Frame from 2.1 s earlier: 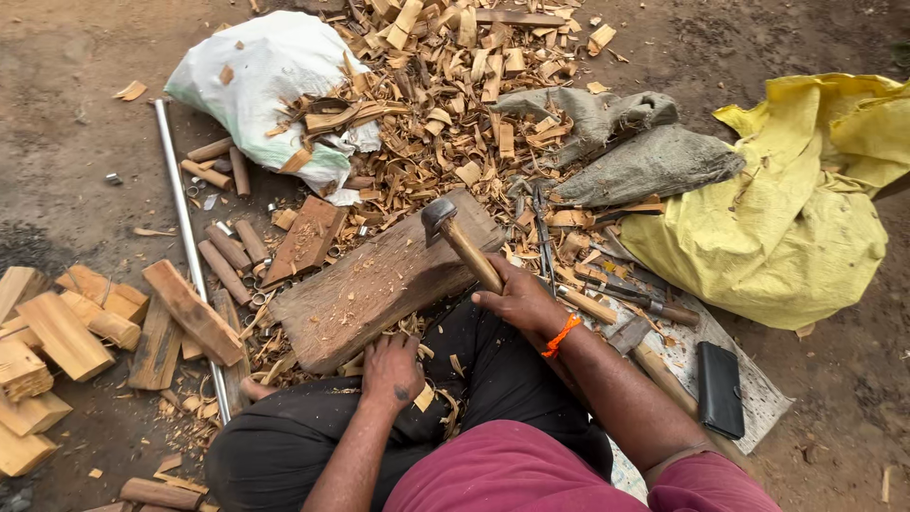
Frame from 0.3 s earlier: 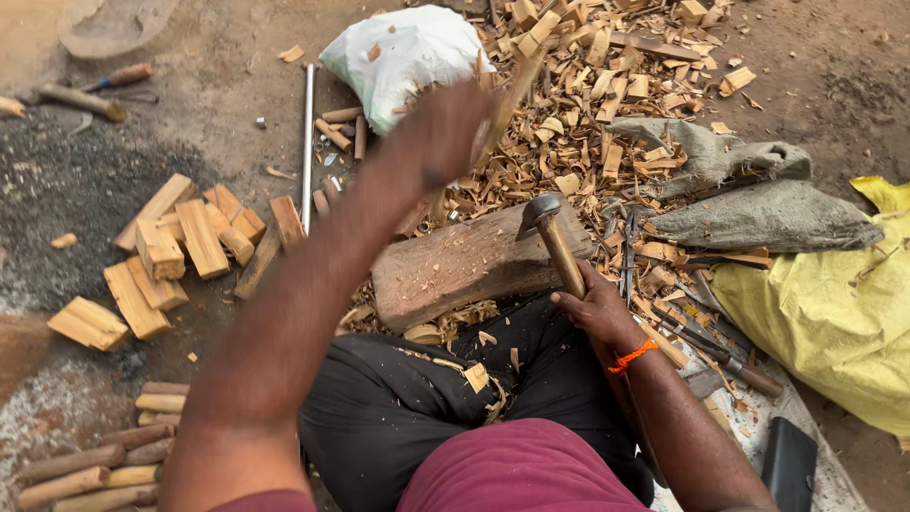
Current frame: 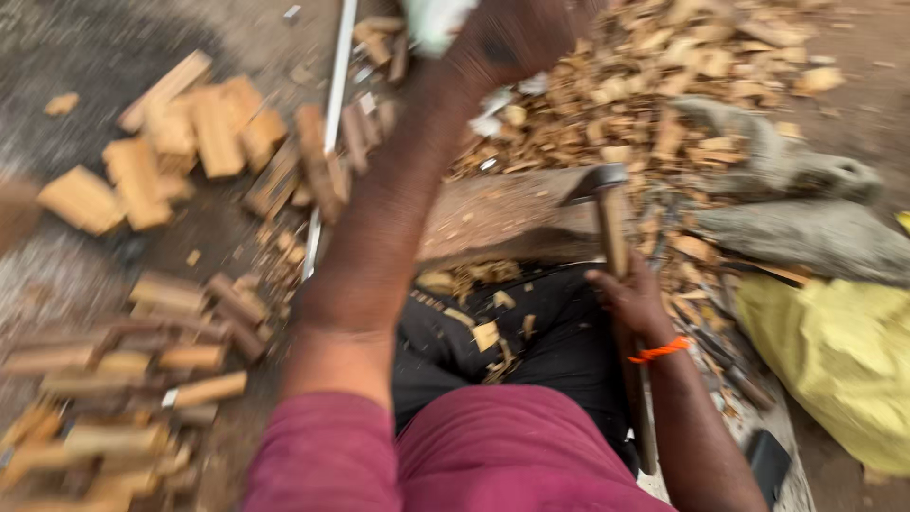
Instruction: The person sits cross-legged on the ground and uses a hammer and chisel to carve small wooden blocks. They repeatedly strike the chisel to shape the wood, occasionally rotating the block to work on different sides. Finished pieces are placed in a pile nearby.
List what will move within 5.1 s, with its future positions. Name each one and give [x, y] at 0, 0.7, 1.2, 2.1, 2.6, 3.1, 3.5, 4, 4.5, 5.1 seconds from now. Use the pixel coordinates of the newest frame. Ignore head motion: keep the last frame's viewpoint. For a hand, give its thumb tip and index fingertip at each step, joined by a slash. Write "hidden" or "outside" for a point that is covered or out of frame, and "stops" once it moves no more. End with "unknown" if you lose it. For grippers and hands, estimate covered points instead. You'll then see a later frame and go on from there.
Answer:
adze with wooden handle: [613, 235] [643, 249] [638, 242] [633, 249] [630, 251] [642, 260] [633, 255] [623, 242] [635, 247] [632, 246]
wooden block with green painted side: hidden hidden hidden hidden [298, 167] [294, 144] [292, 126] [422, 163] [446, 184] [461, 199]
reddish-brown split wood plank: [317, 164] [303, 144] [304, 200] [277, 253] stops
weathered gray-brown wood plank: [273, 182] [273, 182] [273, 182] [262, 167] [254, 193] [254, 215] stops
left hand: [593, 21]/[591, 5] [360, 176]/[301, 165] [309, 222]/[298, 216] [263, 165]/[219, 148] [256, 213]/[227, 195] [314, 161]/[307, 169] [309, 134]/[284, 118] [402, 157]/[406, 128] [419, 149]/[444, 143] [447, 175]/[476, 173]
right hand: [591, 275]/[608, 246] [615, 285]/[626, 252] [610, 284]/[620, 248] [604, 282]/[613, 247] [601, 285]/[610, 247] [612, 297]/[624, 261] [603, 293]/[614, 258] [599, 282]/[609, 248] [607, 287]/[619, 248] [609, 282]/[652, 219]

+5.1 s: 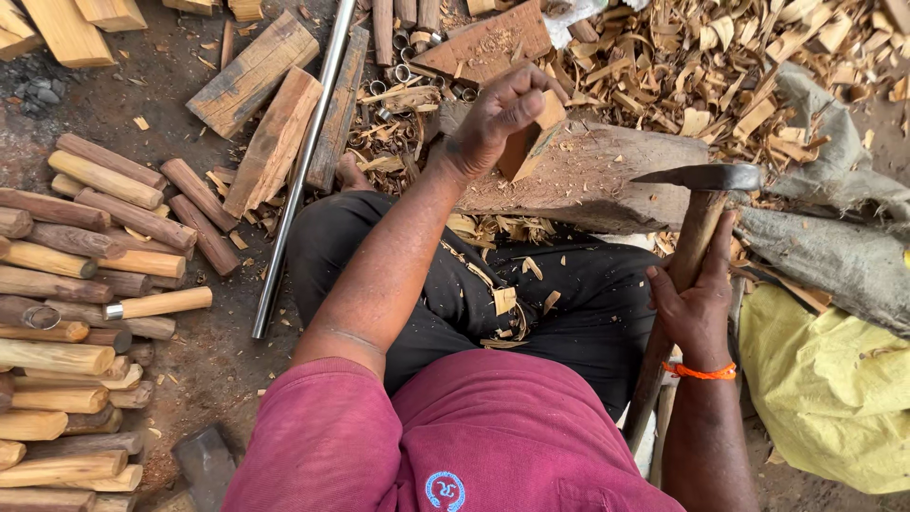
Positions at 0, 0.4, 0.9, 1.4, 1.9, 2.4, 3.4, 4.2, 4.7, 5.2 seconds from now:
adze with wooden handle: [695, 239] [660, 225] [598, 194] [628, 224] [604, 216] [601, 212] [603, 212] [835, 197] [873, 198] [789, 151]
wooden block with green painted side: [532, 137] [524, 136] [522, 132] [509, 106] [481, 142] [524, 135] [521, 122] [530, 142] stops
left hand: [532, 104]/[556, 104] [520, 79]/[554, 109] [524, 81]/[541, 98] [475, 31]/[483, 36] [504, 105]/[480, 48] [492, 176]/[498, 111] [530, 66]/[545, 76] [536, 87]/[546, 101] [538, 84]/[549, 96] [535, 76]/[547, 91]
right hand: [653, 269]/[731, 217] [648, 281]/[706, 196] [593, 256]/[632, 154] [602, 265]/[652, 198] [580, 272]/[615, 207] [577, 271]/[619, 205] [587, 263]/[612, 183] [722, 301]/[836, 208] [735, 294]/[847, 187] [719, 275]/[802, 187]

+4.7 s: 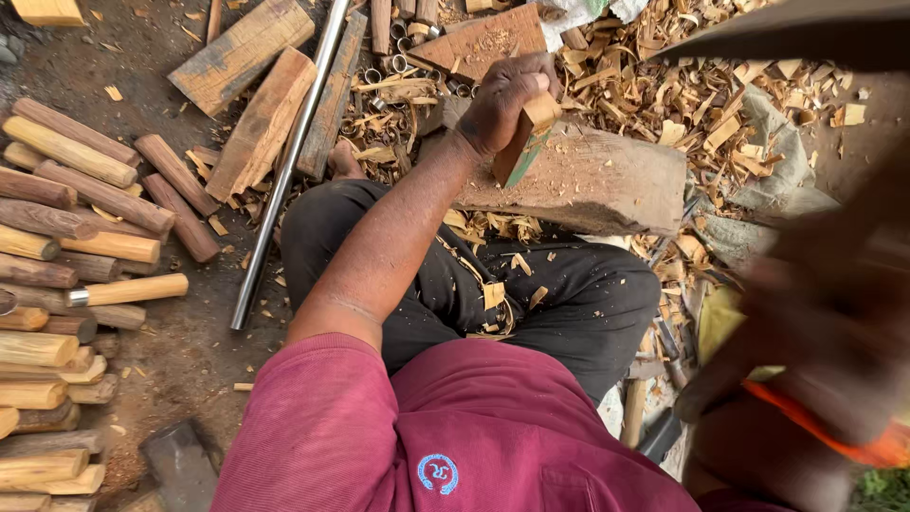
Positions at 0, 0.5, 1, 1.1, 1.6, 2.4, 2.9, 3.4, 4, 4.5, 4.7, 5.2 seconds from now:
adze with wooden handle: [853, 213] [777, 167] [691, 159] [865, 216] [831, 171] [817, 188] [795, 163] [669, 167] [570, 194] [830, 218] [605, 185] [588, 200]
wooden block with green painted side: [526, 139] [522, 137] [523, 137] [521, 136] [517, 134] [519, 138] [519, 139] [519, 136] [502, 115] [520, 137] [520, 131] [531, 120]
left hand: [539, 86]/[547, 99] [536, 78]/[545, 94] [537, 78]/[544, 98] [532, 77]/[541, 95] [524, 72]/[538, 83] [540, 84]/[547, 86] [533, 84]/[531, 103] [532, 78]/[538, 94] [498, 56]/[509, 77] [527, 80]/[528, 99] [522, 76]/[535, 90] [528, 75]/[534, 94]
right hand: [726, 297]/[830, 203] [706, 279]/[787, 200] [657, 261]/[721, 166] [746, 308]/[868, 228] [713, 278]/[808, 187] [701, 269]/[818, 171] [703, 275]/[799, 183] [645, 249]/[718, 149] [559, 241]/[585, 162] [707, 268]/[802, 180] [591, 250]/[615, 187] [572, 246]/[595, 158]

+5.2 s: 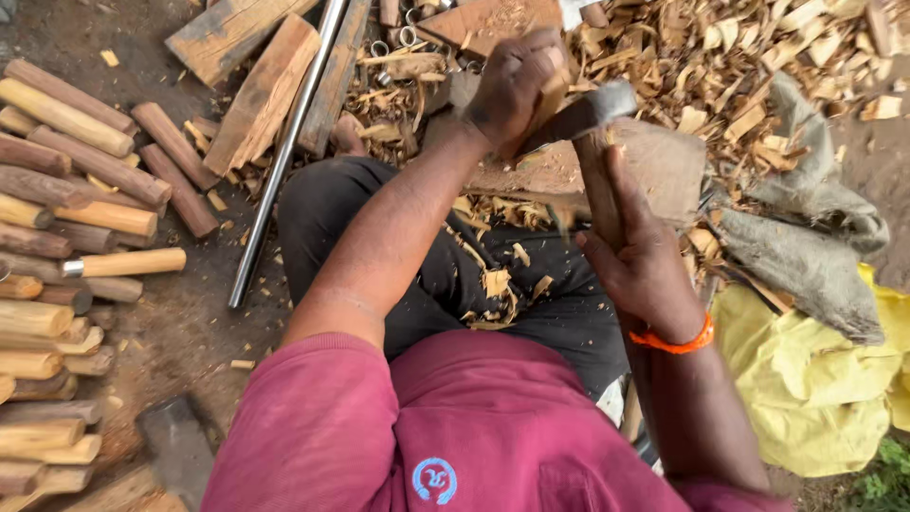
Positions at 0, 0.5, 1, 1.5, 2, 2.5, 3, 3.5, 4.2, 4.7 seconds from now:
adze with wooden handle: [600, 185] [702, 200] [817, 214] [642, 199] [621, 218] [613, 189] [610, 160] [607, 168] [572, 175] [860, 193]
wooden block with green painted side: [545, 100] [537, 124] [536, 124] [513, 93] [515, 97] [518, 111] [520, 113] [514, 115] [508, 109] [512, 104]
left hand: [544, 50]/[549, 72] [549, 68]/[547, 84] [542, 66]/[554, 70] [508, 12]/[520, 29] [523, 27]/[539, 28] [528, 58]/[543, 71] [535, 50]/[546, 67] [525, 63]/[536, 73] [524, 52]/[531, 64] [518, 51]/[530, 61]
right hand: [580, 233]/[610, 140] [629, 251]/[703, 152] [697, 279]/[795, 193] [615, 250]/[671, 176] [591, 250]/[652, 188] [596, 248]/[634, 167] [594, 222]/[642, 114] [591, 224]/[648, 118] [570, 239]/[582, 151] [652, 235]/[671, 193]

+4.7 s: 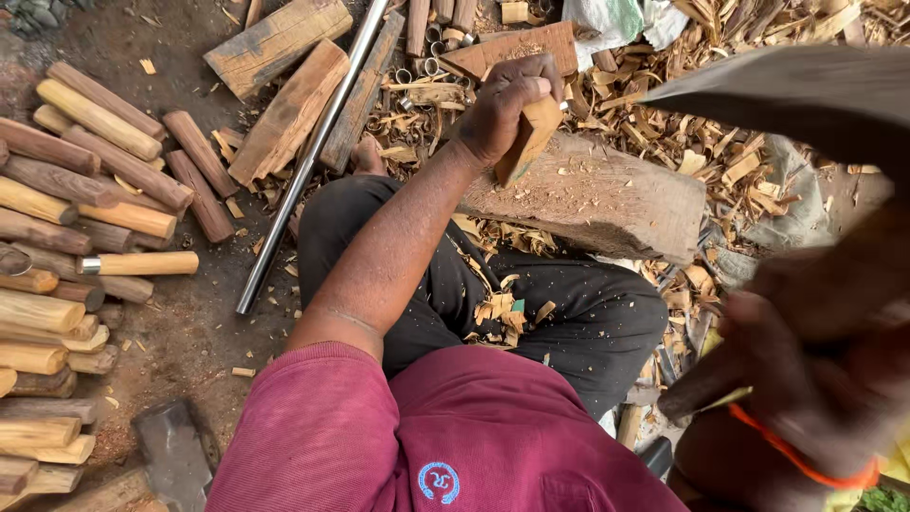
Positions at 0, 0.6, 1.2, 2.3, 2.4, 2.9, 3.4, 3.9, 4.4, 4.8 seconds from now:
adze with wooden handle: [853, 249] [792, 223] [584, 196] [583, 205] [652, 195] [580, 212] [836, 342] [831, 288] [813, 213] [608, 198]
left hand: [539, 92]/[549, 101] [540, 82]/[550, 97] [540, 78]/[550, 94] [539, 70]/[552, 88] [542, 68]/[551, 86] [533, 72]/[542, 90] [537, 80]/[536, 99] [541, 78]/[533, 94] [543, 78]/[539, 95] [532, 80]/[538, 89]
right hand: [657, 273]/[678, 235] [666, 248]/[689, 205] [601, 236]/[612, 154] [584, 247]/[613, 161] [622, 278]/[673, 197] [570, 249]/[601, 178] [756, 323]/[861, 234] [783, 310]/[782, 306] [673, 281]/[690, 240] [586, 260]/[617, 188]

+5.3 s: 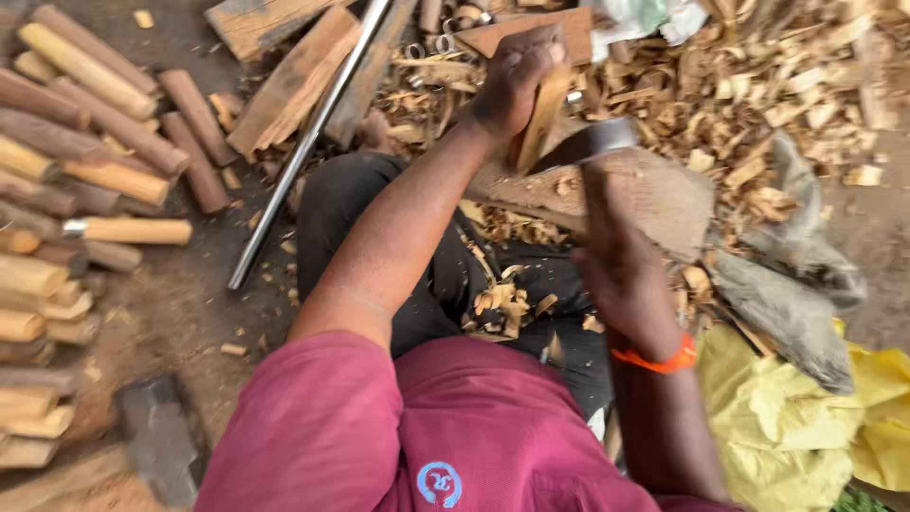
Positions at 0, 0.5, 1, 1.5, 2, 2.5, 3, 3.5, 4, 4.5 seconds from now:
adze with wooden handle: [603, 206] [588, 215] [573, 222] [576, 232] [616, 245] [603, 243] [804, 259] [744, 241] [637, 220] [640, 193]
wooden block with green painted side: [540, 117] [538, 114] [518, 94] [529, 84] [536, 104] [544, 107] [558, 138] [558, 143] [557, 139] [547, 125]
left hand: [555, 55]/[551, 82] [550, 39]/[559, 61] [522, 1]/[542, 30] [551, 14]/[555, 21] [582, 46]/[562, 33] [581, 48]/[581, 50] [579, 77]/[585, 106] [580, 89]/[582, 114] [576, 93]/[573, 119] [558, 55]/[563, 76]
right hand: [587, 255]/[617, 169] [561, 250]/[603, 177] [607, 170]/[613, 131] [558, 282]/[604, 215] [586, 286]/[650, 225] [576, 282]/[637, 221] [703, 301]/[820, 242] [663, 292]/[753, 218] [603, 274]/[663, 198] [612, 244]/[676, 164]

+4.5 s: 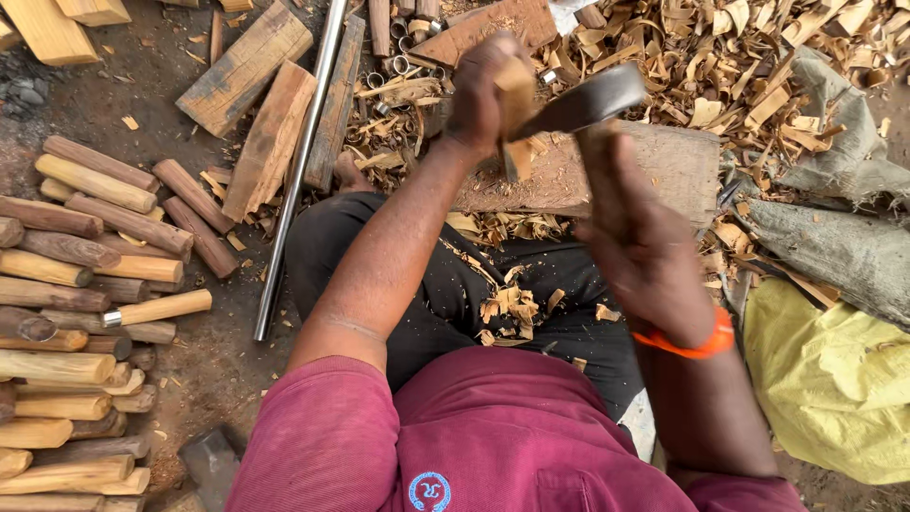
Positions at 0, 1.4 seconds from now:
adze with wooden handle: [604, 178] [874, 251]
wooden block with green painted side: [516, 117] [535, 132]
left hand: [508, 45]/[521, 63] [538, 73]/[539, 88]
right hand: [592, 233]/[630, 143] [679, 281]/[760, 196]

